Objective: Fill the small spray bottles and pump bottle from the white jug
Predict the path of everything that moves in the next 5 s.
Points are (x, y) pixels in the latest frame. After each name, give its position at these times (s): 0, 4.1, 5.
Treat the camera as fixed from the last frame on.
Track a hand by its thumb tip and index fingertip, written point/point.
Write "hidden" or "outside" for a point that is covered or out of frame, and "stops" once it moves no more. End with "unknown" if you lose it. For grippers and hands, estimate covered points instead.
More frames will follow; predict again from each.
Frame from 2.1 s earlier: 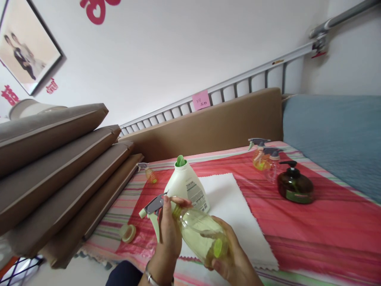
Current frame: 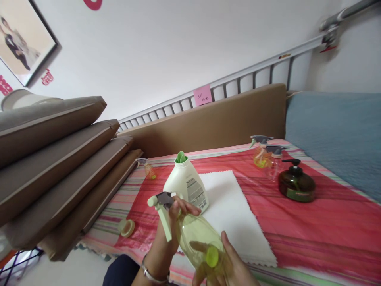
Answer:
yellow translucent spray bottle: (196, 238) (143, 180) (143, 180)
right hand: (216, 229)/(189, 242) (289, 204)/(289, 195) (279, 182)/(311, 174)

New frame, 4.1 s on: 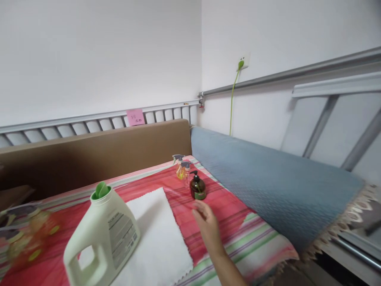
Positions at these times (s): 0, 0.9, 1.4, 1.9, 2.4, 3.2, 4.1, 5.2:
dark green pump bottle: (198, 188) (199, 187) (178, 220) outside outside outside outside outside
black pump head with tube: (195, 175) (199, 174) (180, 193) outside outside outside outside outside
right hand: (195, 209)/(195, 201) (191, 190)/(204, 180) (176, 223)/(184, 199) outside/(138, 262) (144, 277)/(123, 280) outside/(140, 257) (141, 282)/outside outside/(143, 254)

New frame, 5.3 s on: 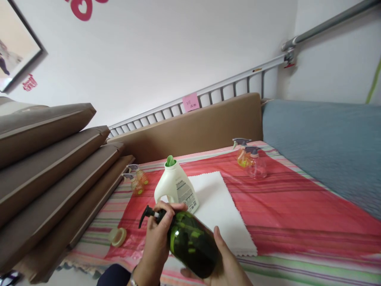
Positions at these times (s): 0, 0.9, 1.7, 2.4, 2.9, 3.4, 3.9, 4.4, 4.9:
dark green pump bottle: (193, 243) (205, 230) (212, 220) (250, 226) (230, 174) (226, 169) (222, 165) (218, 162) (203, 158)
black pump head with tube: (151, 213) (115, 211) (155, 197) (152, 208) (163, 202) stops
white jug with green spout: (175, 188) (175, 188) (175, 195) (169, 211) (176, 209) (177, 207) (177, 207) (175, 207) (173, 207)
left hand: (171, 209)/(171, 217) (131, 199)/(135, 207) (164, 196)/(163, 191) (157, 208)/(159, 191) (160, 202)/(166, 187) stops
right hand: (208, 228)/(189, 221) (214, 218)/(205, 221) (220, 211)/(211, 212) (263, 218)/(252, 216) (235, 160)/(230, 165) (231, 153)/(226, 161) unknown

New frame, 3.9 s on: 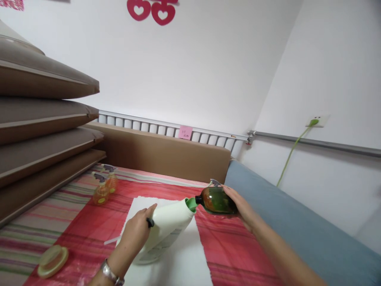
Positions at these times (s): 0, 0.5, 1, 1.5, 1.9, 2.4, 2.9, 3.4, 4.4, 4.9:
dark green pump bottle: (218, 201) (217, 197) (210, 191) (191, 191) (191, 190) (209, 213) (212, 224) (198, 231) (184, 246) (188, 245)
black pump head with tube: (150, 222) (150, 222) (150, 222) (146, 224) (145, 226) (129, 226) (144, 199) (137, 204) (150, 205) (170, 218)
white jug with green spout: (165, 230) (165, 230) (164, 230) (160, 230) (156, 231) (148, 230) (183, 196) (201, 198) stops
left hand: (145, 221)/(155, 205) (145, 221)/(155, 205) (144, 221)/(155, 205) (142, 223)/(151, 207) (141, 223)/(151, 208) (134, 229)/(142, 215) (152, 201)/(150, 192) (152, 201)/(145, 193) (157, 187)/(154, 184) (177, 207)/(180, 207)

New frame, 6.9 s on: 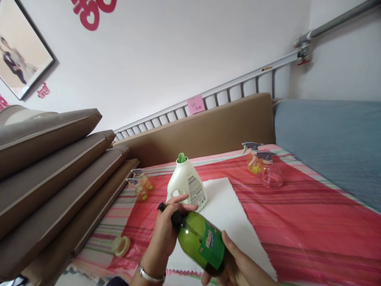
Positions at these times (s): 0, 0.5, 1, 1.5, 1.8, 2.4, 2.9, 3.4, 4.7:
dark green pump bottle: (202, 242) (201, 244) (208, 232) (208, 235) (209, 237) (210, 238) (209, 238) (209, 245) (208, 243)
black pump head with tube: (169, 212) (169, 212) (179, 198) (177, 199) (178, 200) (178, 203) (175, 204) stops
left hand: (180, 203)/(186, 195) (179, 201)/(186, 196) (180, 207)/(179, 200) (181, 209)/(183, 195) (181, 211)/(185, 193) (187, 213)/(190, 204) (184, 214)/(187, 202) (185, 222)/(190, 211) (188, 220)/(188, 209)
right hand: (217, 230)/(197, 249) (220, 231)/(197, 253) (225, 226)/(203, 234) (227, 229)/(205, 234) (229, 229)/(207, 235) (229, 227)/(202, 239) (229, 226)/(201, 242) (221, 227)/(197, 251) (226, 230)/(199, 240)

